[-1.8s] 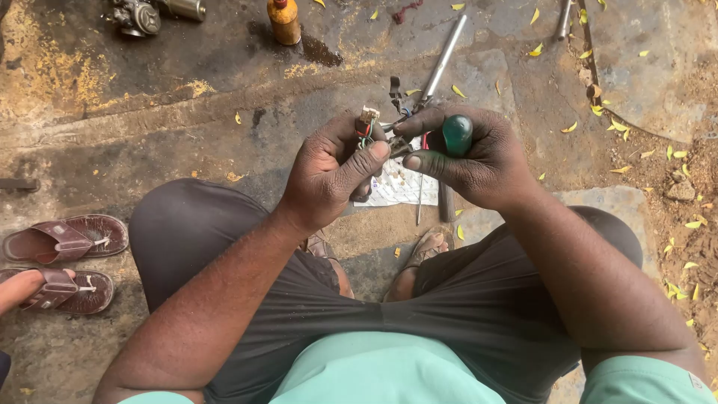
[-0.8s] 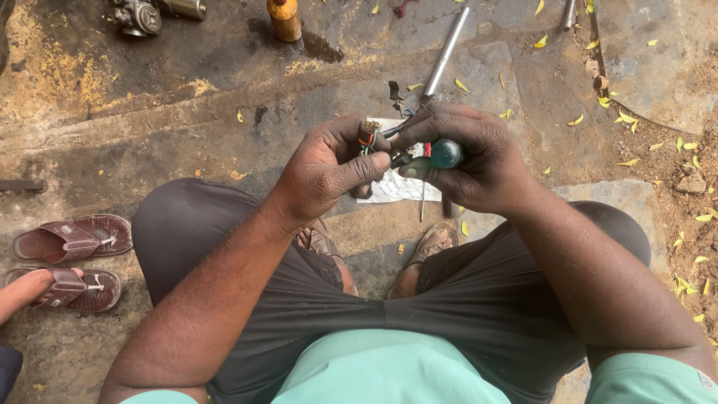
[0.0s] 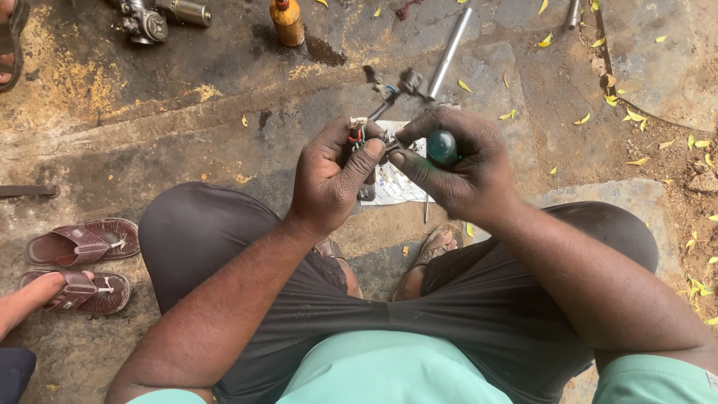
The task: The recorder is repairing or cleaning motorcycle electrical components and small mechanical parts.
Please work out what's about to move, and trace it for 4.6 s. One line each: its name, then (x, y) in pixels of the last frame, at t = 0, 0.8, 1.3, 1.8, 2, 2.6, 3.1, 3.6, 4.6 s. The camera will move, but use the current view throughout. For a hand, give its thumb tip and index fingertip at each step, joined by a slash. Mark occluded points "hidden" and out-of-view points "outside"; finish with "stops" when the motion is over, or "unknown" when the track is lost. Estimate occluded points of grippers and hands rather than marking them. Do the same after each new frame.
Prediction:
green-handled screwdriver: (442, 147) (440, 152) (445, 150) (444, 163) (447, 167) (451, 167) (476, 124) (453, 131) (469, 166)
black switch assembly with wiring harness: (381, 135) (384, 141) (384, 143) (384, 147) (384, 147) (382, 143) (405, 155) (404, 177) (392, 164)
left hand: (376, 147)/(379, 139) (379, 161)/(381, 148) (386, 162)/(383, 142) (382, 164)/(383, 151) (381, 166)/(384, 154) (374, 158)/(382, 148) (389, 184)/(394, 149) (389, 167)/(422, 144) (404, 187)/(404, 145)
right hand: (395, 163)/(403, 146) (395, 170)/(394, 143) (402, 170)/(400, 147) (401, 176)/(397, 145) (403, 181)/(403, 146) (410, 168)/(417, 149) (424, 137)/(436, 82) (414, 154)/(404, 124) (420, 187)/(419, 139)

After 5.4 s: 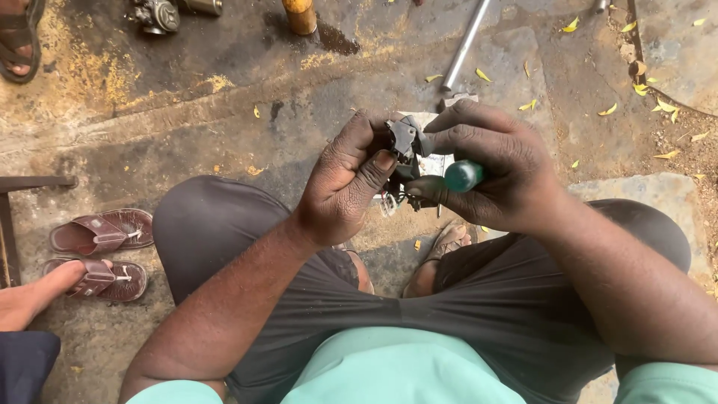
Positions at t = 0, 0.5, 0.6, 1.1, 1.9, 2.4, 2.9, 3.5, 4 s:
green-handled screwdriver: (462, 176) (464, 164) (468, 153) (462, 157) (452, 177) (452, 193) (453, 195) (454, 193) (467, 180)
black switch assembly with wiring harness: (402, 155) (397, 150) (397, 148) (397, 150) (396, 155) (397, 156) (404, 163) (405, 168) (407, 182)
left hand: (389, 157)/(403, 141) (391, 154)/(401, 141) (390, 152)/(405, 140) (390, 153)/(406, 142) (386, 154)/(410, 143) (389, 162)/(409, 146) (396, 174)/(413, 167) (400, 174)/(411, 166) (395, 171)/(413, 170)
right hand: (416, 202)/(426, 146) (421, 174)/(421, 141) (417, 172)/(416, 141) (418, 183)/(419, 144) (402, 205)/(415, 150) (398, 221)/(413, 153) (397, 200)/(421, 165) (402, 229)/(430, 166) (426, 198)/(419, 150)

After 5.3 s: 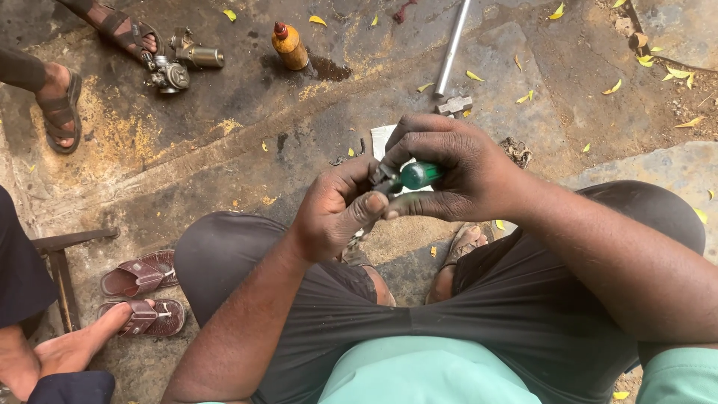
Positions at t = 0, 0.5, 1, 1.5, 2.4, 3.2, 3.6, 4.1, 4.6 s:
green-handled screwdriver: (416, 175) (412, 169) (414, 173) (427, 176) (429, 135) (428, 140) (432, 155) (426, 153) (401, 150)
black switch assembly with wiring harness: (384, 184) (378, 181) (377, 188) (376, 192) (384, 165) (378, 160) (382, 172) (356, 173) (367, 155)
left hand: (380, 199)/(389, 199) (372, 182)/(382, 199) (366, 175)/(381, 206) (355, 161)/(384, 194) (385, 174)/(393, 150) (394, 178)/(377, 141) (381, 175)/(382, 155) (321, 138)/(363, 140) (371, 144)/(377, 134)
right hand: (392, 219)/(389, 173) (386, 206)/(395, 166) (382, 212)/(405, 182) (397, 222)/(378, 169) (397, 162)/(405, 141) (395, 167)/(390, 133) (393, 188)/(386, 151) (400, 171)/(425, 170) (393, 169)/(392, 134)

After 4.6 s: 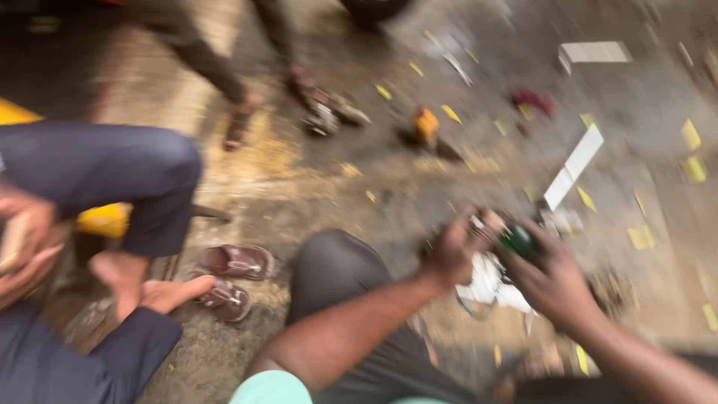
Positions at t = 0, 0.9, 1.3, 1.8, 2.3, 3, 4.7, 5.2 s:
green-handled screwdriver: (514, 240) (518, 229) (492, 234) (509, 231) (539, 233) (622, 256) hidden hidden
black switch assembly with wiring harness: (482, 233) (495, 228) (480, 246) (489, 230) (495, 232) (488, 238) (517, 257) (459, 205)
left hand: (494, 224)/(498, 219) (495, 214)/(507, 211) (488, 206)/(488, 225) (485, 212)/(487, 221) (470, 215)/(487, 213) (470, 195)/(483, 209) (523, 256)/(529, 244) (451, 189)/(454, 183)
right hand: (502, 253)/(509, 224) (511, 243)/(515, 209) (487, 251)/(503, 229) (491, 249)/(506, 199) (513, 249)/(511, 208) (659, 238)/(619, 231) unknown

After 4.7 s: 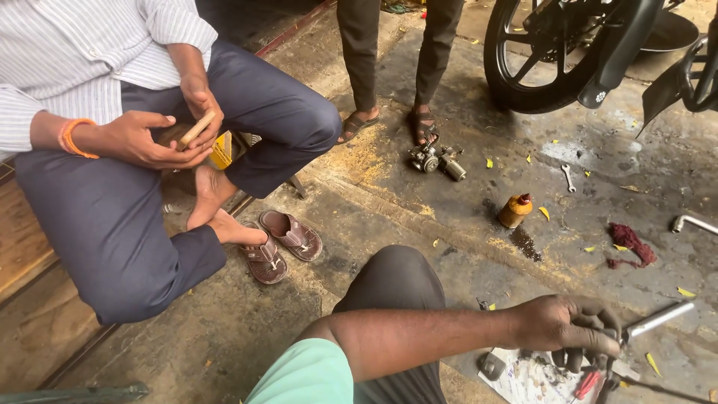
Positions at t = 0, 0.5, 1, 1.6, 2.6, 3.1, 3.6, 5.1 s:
green-handled screwdriver: hidden hidden (632, 317) (581, 314) (585, 316) (568, 312) (559, 300) (532, 287)
black switch assembly with wiring harness: (600, 346) (568, 271) (550, 238) (551, 255) (557, 251) (555, 243) (557, 228) (555, 236)
left hand: (611, 346)/(616, 341) (568, 254)/(572, 250) (542, 230)/(547, 231) (544, 229)/(543, 242) (546, 230)/(548, 242) (533, 220)/(540, 231) (532, 210)/(538, 222) (524, 212)/(533, 225)

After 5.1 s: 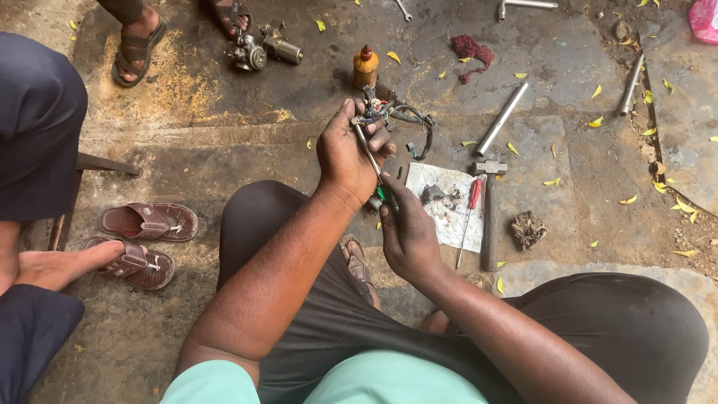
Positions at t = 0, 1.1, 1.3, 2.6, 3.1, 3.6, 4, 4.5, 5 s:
green-handled screwdriver: (381, 183) (466, 176) (501, 159) (468, 180) (452, 186) (461, 185) (470, 180) (471, 186) (483, 188)
black switch assembly with wiring harness: (385, 114) (366, 112) (390, 124) (443, 190) (441, 190) (439, 191) (440, 183) (425, 180) (431, 179)
left hand: (345, 102)/(359, 112) (335, 82)/(355, 104) (361, 96)/(378, 111) (441, 166)/(442, 178) (435, 164)/(447, 169) (431, 163)/(449, 176) (433, 166)/(449, 166) (412, 143)/(427, 145) (417, 146)/(429, 145)
right hand: (384, 207)/(386, 176) (462, 201)/(461, 177) (498, 180)/(498, 159) (444, 203)/(450, 177) (436, 198)/(446, 193) (440, 200)/(438, 202) (443, 197)/(439, 180) (444, 203)/(445, 164) (447, 202)/(463, 156)

